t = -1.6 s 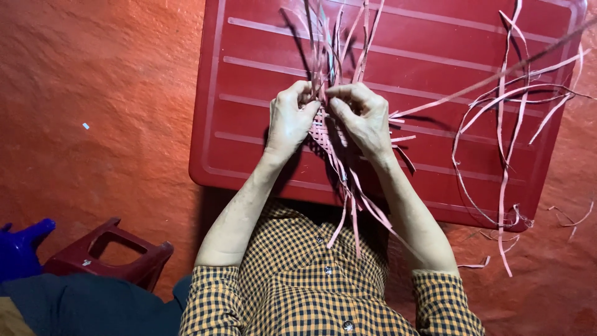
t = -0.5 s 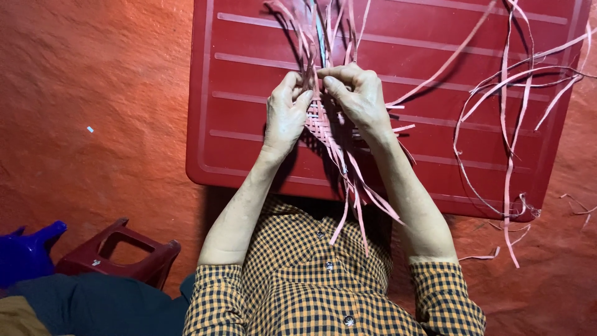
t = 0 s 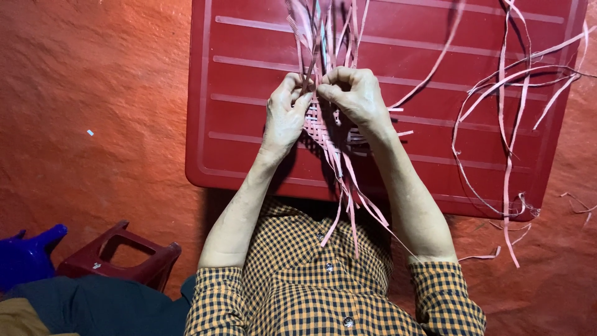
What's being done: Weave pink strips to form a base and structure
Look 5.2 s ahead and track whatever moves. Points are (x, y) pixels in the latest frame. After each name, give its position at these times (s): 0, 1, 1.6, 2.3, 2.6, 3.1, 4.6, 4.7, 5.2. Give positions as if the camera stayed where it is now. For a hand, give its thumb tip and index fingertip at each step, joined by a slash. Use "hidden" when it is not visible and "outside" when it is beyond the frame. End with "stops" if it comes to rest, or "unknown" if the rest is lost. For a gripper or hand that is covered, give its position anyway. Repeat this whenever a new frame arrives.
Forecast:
left hand: (311, 94)/(313, 83) (311, 94)/(316, 90) (314, 92)/(304, 68) (312, 88)/(309, 80) (311, 88)/(308, 80) (313, 89)/(317, 79) (311, 92)/(313, 87) (315, 88)/(312, 83) (319, 86)/(311, 80)
right hand: (317, 89)/(315, 85) (325, 84)/(326, 82) (314, 83)/(317, 82) (319, 74)/(323, 82) (323, 73)/(314, 60) (318, 82)/(321, 73) (333, 81)/(334, 83) (331, 80)/(332, 82) (326, 78)/(323, 77)

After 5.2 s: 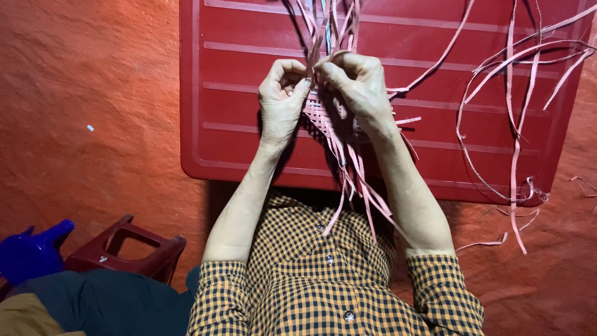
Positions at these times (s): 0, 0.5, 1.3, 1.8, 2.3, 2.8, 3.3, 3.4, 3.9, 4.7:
pink woven strip piece: (329, 112) (328, 116) (326, 122) (328, 124) (332, 125) stops
left hand: (312, 77)/(304, 71) (313, 99)/(310, 94) (307, 102)/(305, 108) (312, 100)/(305, 111) (310, 94)/(313, 86) (315, 103)/(320, 89) (314, 87)/(309, 79) (326, 98)/(329, 93) (325, 93)/(320, 100) (318, 94)/(316, 97)
right hand: (320, 68)/(317, 67) (316, 77)/(319, 80) (328, 94)/(334, 92) (329, 99)/(336, 98) (332, 97)/(334, 98) (331, 97)/(334, 96) (329, 97)/(334, 95) (330, 96)/(336, 95) (383, 62)/(386, 34) (353, 69)/(353, 52)

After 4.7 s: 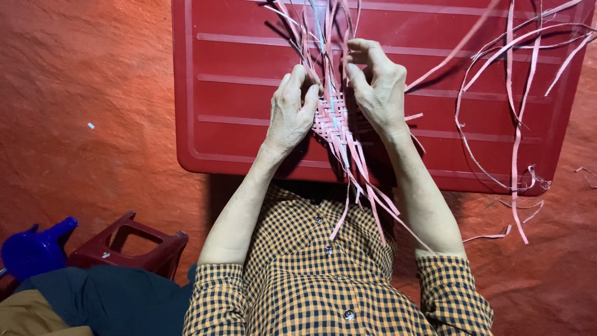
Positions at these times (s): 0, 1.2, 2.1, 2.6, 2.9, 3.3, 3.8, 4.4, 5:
pink woven strip piece: (332, 118) (336, 119) (337, 123) (334, 125) (335, 126) (334, 126) (335, 126) (330, 127) (328, 130)
left hand: (313, 87)/(312, 90) (315, 82)/(323, 76) (319, 78)/(321, 75) (327, 73)/(323, 76) (321, 75)/(324, 77) (329, 86)/(324, 93) (326, 91)/(325, 95) (332, 92)/(339, 89) (334, 103)/(335, 88)
right hand: (349, 61)/(349, 43) (353, 62)/(350, 59) (365, 46)/(359, 45) (359, 75)/(356, 74) (343, 79)/(352, 47) (343, 77)/(339, 74) (335, 82)/(335, 73) (338, 119)/(339, 111) (338, 133)/(332, 128)

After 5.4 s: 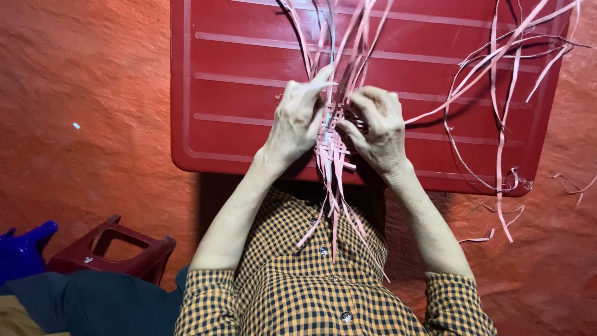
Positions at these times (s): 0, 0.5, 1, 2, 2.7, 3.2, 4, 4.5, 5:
left hand: (324, 107)/(330, 71) (336, 125)/(321, 103) (337, 121)/(320, 112) (327, 117)/(336, 106) (341, 98)/(338, 103) (346, 100)/(344, 101) (337, 120)/(345, 112) (342, 115)/(362, 101) (338, 115)/(356, 105)
right hand: (341, 116)/(351, 91) (335, 120)/(338, 104) (337, 118)/(340, 110) (357, 103)/(359, 95) (349, 84)/(354, 71) (358, 85)/(356, 86) (367, 87)/(366, 81) (358, 163)/(352, 139) (342, 162)/(335, 138)

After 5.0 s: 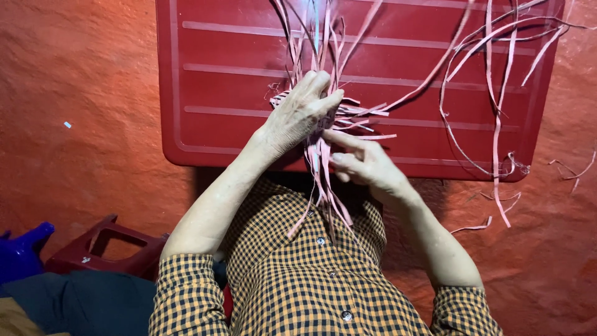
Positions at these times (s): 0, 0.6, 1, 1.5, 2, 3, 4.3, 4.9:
left hand: (329, 106)/(347, 95) (298, 118)/(284, 95) (292, 115)/(283, 96) (291, 98)/(292, 82) (294, 97)/(295, 84) (296, 97)/(291, 68) (297, 92)/(295, 85) (300, 95)/(298, 88)
right hand: (334, 154)/(326, 129) (341, 123)/(338, 113) (335, 113)/(341, 92) (339, 112)/(345, 95) (328, 72)/(335, 35) (327, 77)/(333, 41) (329, 71)/(332, 28) (308, 83)/(310, 45)

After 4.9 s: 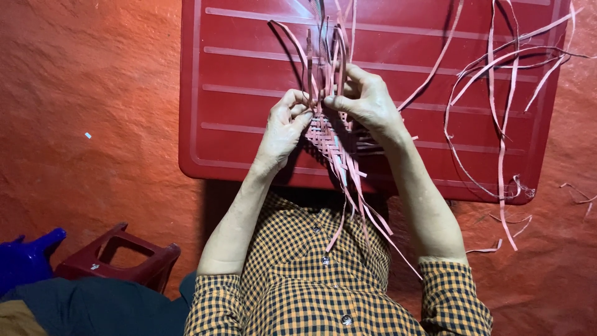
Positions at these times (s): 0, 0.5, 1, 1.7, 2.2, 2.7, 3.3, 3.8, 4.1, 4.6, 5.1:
left hand: (314, 111)/(313, 104) (313, 112)/(313, 104) (313, 113)/(313, 103) (315, 111)/(315, 101) (318, 109)/(313, 104) (320, 105)/(315, 102) (321, 102)/(312, 105) (319, 104)/(314, 107) (320, 104)/(311, 112) (314, 109)/(316, 104) (314, 100)/(307, 93)
right hand: (323, 100)/(325, 65) (323, 104)/(327, 66) (320, 99)/(330, 77) (321, 97)/(329, 83) (321, 99)/(333, 87) (323, 98)/(325, 80) (318, 102)/(325, 93) (347, 82)/(362, 56) (326, 95)/(351, 74) (325, 100)/(324, 98) (326, 116)/(325, 118)

